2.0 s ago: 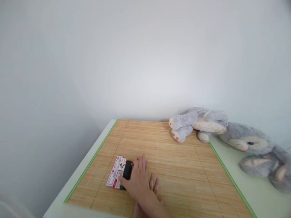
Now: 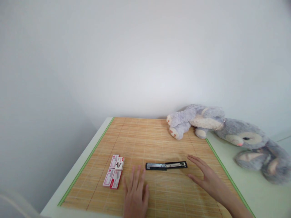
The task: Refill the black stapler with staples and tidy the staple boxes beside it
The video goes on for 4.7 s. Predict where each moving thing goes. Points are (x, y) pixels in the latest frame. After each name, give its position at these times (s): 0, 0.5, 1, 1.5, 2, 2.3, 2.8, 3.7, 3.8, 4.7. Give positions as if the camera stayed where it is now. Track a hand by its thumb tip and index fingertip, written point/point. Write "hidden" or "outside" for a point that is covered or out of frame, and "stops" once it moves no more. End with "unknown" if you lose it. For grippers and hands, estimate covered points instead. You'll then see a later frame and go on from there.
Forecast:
black stapler: (166, 165) (166, 165) (166, 165) (166, 165) (166, 165) (166, 165) (166, 165) (166, 166) (167, 168) (167, 174)
red and white staple box with grey picture: (115, 179) (137, 185) (165, 187) (165, 185) (155, 185) (158, 184) (167, 184) (164, 185) stops
strip of silver staples: hidden hidden hidden hidden hidden (162, 182) (163, 182) (165, 180) (163, 175) (160, 174)
left hand: (142, 185)/(144, 169) (134, 197)/(144, 188) (161, 197)/(165, 183) (154, 193)/(154, 182) (155, 193)/(154, 182) (154, 193)/(154, 181) (155, 193)/(156, 182) (153, 173)/(153, 166) (156, 177)/(156, 169) (157, 181)/(158, 171)
right hand: (191, 173)/(189, 158) (175, 190)/(170, 186) (173, 182)/(171, 191) (173, 193)/(168, 181) (159, 183)/(159, 187) (165, 183)/(164, 185) (174, 190)/(170, 178) (165, 182)/(161, 181) (163, 177)/(160, 176) (169, 178)/(166, 178)

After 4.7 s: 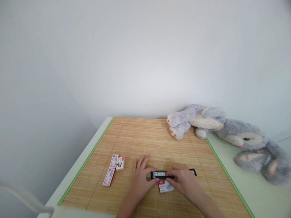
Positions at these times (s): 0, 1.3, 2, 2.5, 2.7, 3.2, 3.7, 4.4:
black stapler: (167, 174) (162, 173) (167, 167) (170, 174) (167, 176) stops
red and white staple box with grey picture: (165, 187) (165, 187) (169, 191) (160, 183) stops
white staple box with pink-bordered label: (109, 177) (109, 177) (109, 177) (109, 177) (109, 177) (109, 177) (111, 177) (157, 180)
left hand: (158, 181)/(158, 171) (159, 181)/(159, 172) (169, 201)/(173, 184) (165, 198)/(163, 177) (165, 194)/(163, 178) (144, 175)/(142, 165) (116, 175)/(112, 166) (162, 187)/(159, 171)
right hand: (169, 178)/(166, 178) (164, 176)/(162, 169) (168, 170)/(168, 166) (169, 173)/(169, 172) (167, 175)/(166, 175) (177, 176)/(173, 170) unknown

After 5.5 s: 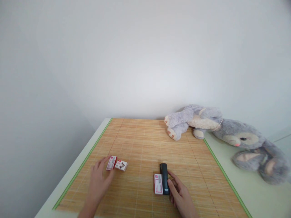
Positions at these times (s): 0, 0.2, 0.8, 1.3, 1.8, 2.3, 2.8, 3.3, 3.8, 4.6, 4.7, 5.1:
black stapler: (165, 178) (165, 178) (165, 178) (165, 178) (165, 178) (165, 178) (165, 178) (166, 178) (195, 178) (205, 180) stops
white staple box with pink-bordered label: (111, 163) (111, 163) (157, 183) (159, 183) (158, 183) (158, 183) (158, 183) (159, 181) (190, 183) (199, 185) stops
small white box with stapler picture: (121, 165) (121, 165) (121, 165) (121, 165) (128, 162) (156, 167) (157, 167) (157, 167) (184, 168) (193, 169) stops
left hand: (114, 167)/(113, 157) (109, 172)/(113, 156) (155, 195)/(162, 177) (159, 195)/(159, 170) (126, 161)/(124, 163) (155, 162)/(155, 161) (153, 163)/(153, 160) (164, 183)/(152, 165) (196, 192)/(178, 166) (192, 190)/(192, 169) (193, 190)/(194, 170) (193, 189)/(194, 170)
right hand: (170, 180)/(167, 172) (169, 180)/(166, 173) (169, 180)/(168, 171) (168, 185)/(170, 171) (165, 200)/(168, 170) (164, 198)/(165, 170) (164, 196)/(163, 172) (166, 193)/(164, 168) (197, 195)/(188, 173) (207, 198)/(199, 179) stops

